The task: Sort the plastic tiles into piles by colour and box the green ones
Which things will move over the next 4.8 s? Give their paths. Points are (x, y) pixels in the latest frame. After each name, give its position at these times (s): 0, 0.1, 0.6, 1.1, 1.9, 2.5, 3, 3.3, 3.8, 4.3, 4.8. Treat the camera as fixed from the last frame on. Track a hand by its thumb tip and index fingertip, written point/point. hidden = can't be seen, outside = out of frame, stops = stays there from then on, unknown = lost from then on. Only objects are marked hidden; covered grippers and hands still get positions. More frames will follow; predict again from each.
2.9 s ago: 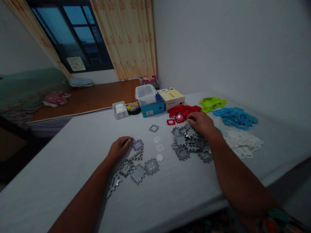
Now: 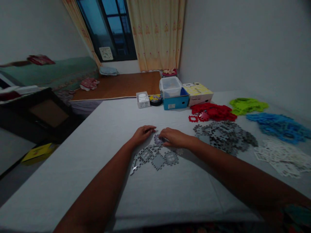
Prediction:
grey tile with purplish centre: (158, 139) (159, 139) (161, 139) (166, 135) (166, 134) (166, 135) (155, 138) (156, 138) (162, 141) (175, 131) (219, 127)
grey toothed frame tile: (156, 148) (156, 148) (157, 145) (161, 143) hidden hidden hidden hidden hidden hidden hidden
grey square tile with patterned centre: (171, 158) (171, 158) (171, 158) (171, 158) (171, 158) (171, 158) (173, 155) (211, 129) hidden hidden hidden
left hand: (152, 131)/(156, 128) (152, 131)/(156, 128) (153, 132)/(156, 129) (153, 132)/(156, 129) (154, 131)/(155, 128) (165, 143)/(168, 136) (157, 133)/(155, 136) (158, 132)/(157, 133) (151, 125)/(152, 126) (152, 126)/(152, 127) (153, 127)/(153, 127)
right hand: (164, 145)/(160, 141) (165, 145)/(163, 142) (166, 145)/(163, 140) (171, 132)/(168, 129) (201, 122)/(198, 120) (186, 144)/(181, 141) (175, 155)/(171, 151) (209, 130)/(206, 125) (172, 146)/(168, 142) (181, 132)/(180, 131) (214, 127)/(210, 125)

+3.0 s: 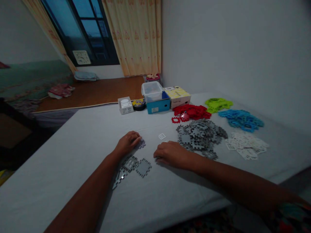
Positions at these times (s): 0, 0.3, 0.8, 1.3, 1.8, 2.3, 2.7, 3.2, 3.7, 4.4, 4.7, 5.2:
grey tile with purplish centre: (141, 144) (142, 144) (148, 147) (160, 134) (197, 126) hidden hidden hidden hidden hidden hidden hidden
grey square tile with patterned centre: (158, 159) (191, 129) hidden hidden hidden hidden hidden hidden hidden hidden hidden hidden
white square frame tile: (165, 144) (165, 144) (165, 144) (165, 144) (165, 144) (164, 144) (231, 129) (239, 132) hidden hidden hidden hidden
small white square frame tile: (162, 136) (162, 136) (162, 136) (162, 136) (162, 136) (162, 136) (162, 136) (162, 136) (161, 136) (228, 131) hidden hidden
left hand: (141, 138)/(140, 142) (142, 138)/(142, 138) (135, 132)/(136, 132) (136, 133)/(137, 133) (137, 133)/(137, 133) (136, 134)/(137, 134) (135, 134)/(135, 133) (136, 134)/(135, 133) (137, 135)/(137, 134) (136, 135)/(136, 133) (136, 134)/(135, 133) (137, 135)/(138, 135)
right hand: (160, 159)/(156, 155) (189, 130)/(187, 126) (157, 150)/(153, 146) (165, 135)/(164, 134) (193, 127)/(189, 125) (166, 147)/(167, 147) (224, 126)/(220, 124) (230, 129)/(227, 128) (164, 139)/(162, 139) (229, 129)/(226, 128) (246, 131)/(244, 131) (164, 159)/(163, 156)

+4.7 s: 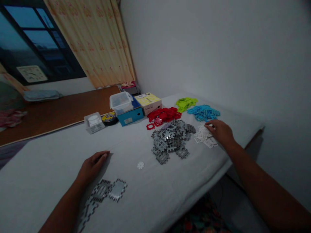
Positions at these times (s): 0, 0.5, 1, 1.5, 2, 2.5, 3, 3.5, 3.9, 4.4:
solid grey square tile: (118, 190) (118, 190) (118, 190) (118, 190) (116, 194) (129, 177) (140, 170) hidden hidden hidden
dark grey square tile with embossed centre: (102, 190) (102, 190) (102, 190) (102, 190) (102, 190) (118, 178) stops
shiny grey triangular tile: (88, 210) (88, 210) (88, 210) (88, 210) (88, 210) (88, 210) (88, 210) (88, 210) (86, 224) (156, 140)
small white gear-shaped tile: (141, 165) (141, 168) (145, 168) (206, 131) hidden hidden hidden hidden hidden hidden
right hand: (206, 125)/(206, 125) (141, 173)/(141, 170) (150, 170)/(147, 170) (207, 129)/(206, 128) (126, 198)/(119, 194) (125, 182)/(115, 179) (143, 173)/(137, 166) (145, 160)/(142, 153) (92, 223)/(87, 224) (152, 145)/(151, 140)

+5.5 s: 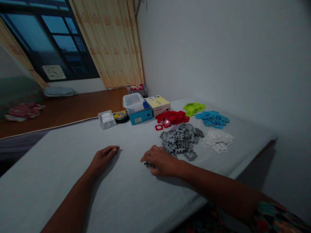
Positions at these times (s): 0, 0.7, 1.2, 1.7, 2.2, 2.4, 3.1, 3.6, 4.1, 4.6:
small white cardboard box: (107, 120) (107, 120) (107, 120) (107, 120) (107, 120) (107, 120) (105, 120) (109, 132) (132, 155) (131, 159)
white moulded plastic insert: (107, 117) (107, 117) (107, 117) (107, 117) (107, 117) (107, 117) (105, 118) (109, 130) (132, 152) (130, 156)
left hand: (117, 149)/(119, 149) (117, 149)/(117, 149) (118, 150)/(116, 150) (118, 149)/(117, 150) (124, 123)/(124, 121) (119, 115)/(118, 112) (105, 128)/(106, 123) (109, 138)/(109, 137) (129, 154)/(132, 151) (119, 154)/(132, 144)
right hand: (152, 166)/(142, 160) (150, 192)/(147, 183) (151, 177)/(145, 173) (155, 190)/(149, 189) (156, 188)/(156, 190) (156, 187)/(156, 190) (156, 190)/(153, 192) (155, 186)/(150, 187) (156, 182)/(150, 183) (153, 166)/(142, 160)

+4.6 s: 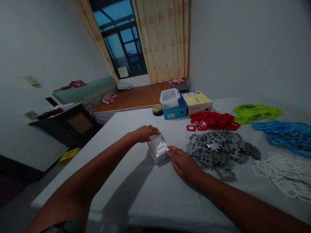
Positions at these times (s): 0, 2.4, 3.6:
small white cardboard box: (158, 148) (155, 145) (165, 143)
white moulded plastic insert: (157, 145) (133, 144) (132, 146)
bunch of lime green tiles: (252, 115) (244, 111) (180, 127)
left hand: (149, 140)/(160, 135) (138, 151)/(140, 145) (159, 146)/(155, 137)
right hand: (174, 162)/(165, 153) (242, 115)/(238, 109) (187, 133)/(175, 132)

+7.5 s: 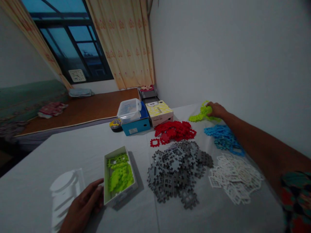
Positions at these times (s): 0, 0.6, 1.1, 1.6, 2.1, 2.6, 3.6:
small white cardboard box: (120, 176) (122, 176) (122, 177) (116, 182) (118, 180) (116, 181) (115, 184)
bunch of lime green tiles: (120, 175) (122, 175) (121, 185) hidden hidden hidden hidden
bunch of lime green tiles: (204, 113) (146, 130) (89, 194) (85, 205) (92, 197) (84, 205) (81, 206)
left hand: (105, 186)/(106, 182) (103, 189)/(108, 182) (105, 183)/(106, 172) (119, 182)/(115, 160) (116, 180)/(118, 162) (104, 175)/(113, 159) (100, 172)/(108, 160)
right hand: (208, 115)/(207, 107) (163, 128)/(160, 115) (114, 167)/(119, 153) (113, 164)/(114, 152) (124, 185)/(123, 162) (125, 178)/(123, 165) (112, 156)/(109, 154)

